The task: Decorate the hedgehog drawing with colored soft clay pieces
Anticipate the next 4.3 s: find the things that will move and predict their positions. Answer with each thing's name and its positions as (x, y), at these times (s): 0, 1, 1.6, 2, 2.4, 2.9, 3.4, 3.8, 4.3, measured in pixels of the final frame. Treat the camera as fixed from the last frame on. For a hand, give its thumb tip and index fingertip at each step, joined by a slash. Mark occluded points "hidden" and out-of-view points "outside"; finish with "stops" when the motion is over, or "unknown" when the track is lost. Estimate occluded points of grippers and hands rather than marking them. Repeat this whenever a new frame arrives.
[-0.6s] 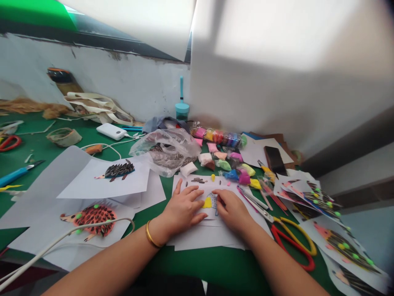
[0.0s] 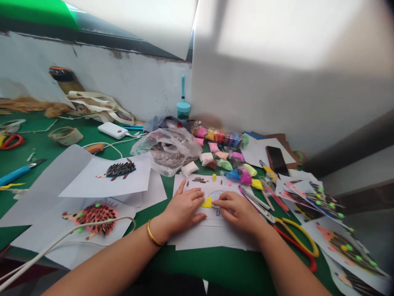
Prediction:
left hand: (206, 217)/(208, 202) (205, 215)/(207, 202) (205, 215)/(207, 202) (205, 216)/(206, 203) (205, 217)/(206, 202) (205, 217)/(207, 202) (203, 215)/(206, 201) (202, 204)/(203, 204) (201, 203)/(202, 204)
right hand: (222, 208)/(211, 205) (212, 216)/(204, 211) (209, 218)/(199, 208) (207, 218)/(199, 208) (213, 217)/(205, 210) (209, 216)/(201, 208) (217, 205)/(208, 198) (220, 200)/(213, 196) (218, 213)/(207, 208)

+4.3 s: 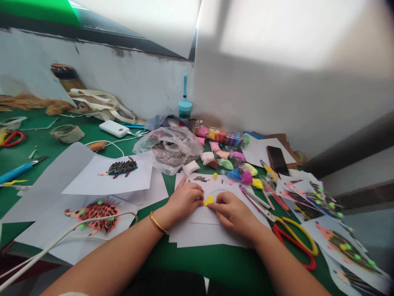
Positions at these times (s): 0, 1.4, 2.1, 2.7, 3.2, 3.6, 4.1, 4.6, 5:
left hand: (202, 202)/(204, 203) (202, 200)/(203, 202) (197, 195)/(204, 197) (196, 195)/(204, 197) (202, 207)/(205, 195) (202, 208)/(205, 195) (201, 202)/(205, 194) stops
right hand: (219, 211)/(208, 207) (216, 216)/(205, 210) (213, 215)/(203, 200) (210, 214)/(201, 204) (212, 210)/(202, 204) (212, 211)/(201, 204) (213, 209)/(202, 202) (214, 213)/(204, 206) (213, 214)/(202, 206)

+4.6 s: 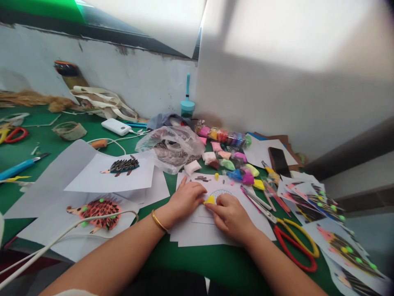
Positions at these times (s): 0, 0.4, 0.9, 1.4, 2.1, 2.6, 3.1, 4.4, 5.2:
right hand: (215, 212)/(205, 206) (214, 213)/(203, 205) (212, 212)/(202, 204) (215, 210)/(205, 203) (216, 208)/(208, 199) (216, 206)/(208, 198) (217, 204)/(209, 198) (214, 213)/(205, 207) (224, 199)/(216, 192)

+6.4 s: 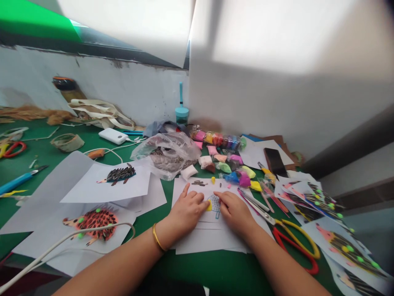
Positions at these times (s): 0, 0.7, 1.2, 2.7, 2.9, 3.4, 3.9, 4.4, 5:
left hand: (201, 207)/(209, 204) (201, 206)/(210, 201) (201, 206)/(210, 203) (206, 220)/(209, 204) stops
right hand: (223, 202)/(213, 194) (221, 204)/(212, 196) (222, 203)/(212, 195) (225, 207)/(214, 198) (226, 210)/(215, 201) (223, 212)/(213, 203) (223, 217)/(213, 209) (222, 217)/(212, 206) (221, 216)/(211, 203)

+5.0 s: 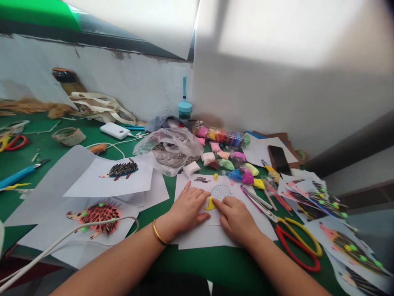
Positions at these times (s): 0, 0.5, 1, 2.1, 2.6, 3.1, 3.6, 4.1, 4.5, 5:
left hand: (209, 215)/(212, 196) (209, 215)/(213, 193) (209, 215)/(213, 192) (208, 215)/(213, 192) (207, 217)/(207, 204) (203, 211)/(206, 204) (203, 211)/(206, 204) (202, 211)/(207, 204) (202, 211)/(207, 207) (201, 210)/(207, 207)
right hand: (223, 212)/(213, 200) (222, 215)/(211, 204) (219, 216)/(209, 207) (221, 211)/(211, 198) (219, 217)/(208, 209) (219, 217)/(208, 206) (217, 219)/(205, 208) (219, 216)/(209, 206) (218, 215)/(209, 206) (220, 211)/(211, 200)

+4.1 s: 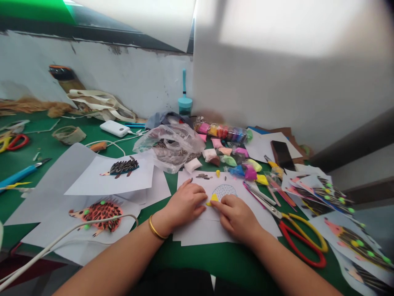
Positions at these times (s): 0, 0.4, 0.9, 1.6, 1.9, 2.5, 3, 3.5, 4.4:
left hand: (204, 208)/(209, 200) (204, 207)/(209, 204) (204, 207)/(209, 204) (204, 207)/(208, 204) (204, 207)/(209, 204) (204, 207)/(209, 204) (204, 207)/(209, 203) (204, 207)/(208, 204) (209, 217)/(213, 191)
right hand: (222, 212)/(211, 202) (221, 212)/(211, 202) (222, 207)/(213, 197) (221, 211)/(212, 205) (219, 213)/(209, 206) (220, 211)/(211, 204) (221, 209)/(213, 202) (224, 210)/(215, 205) (233, 198)/(228, 185)

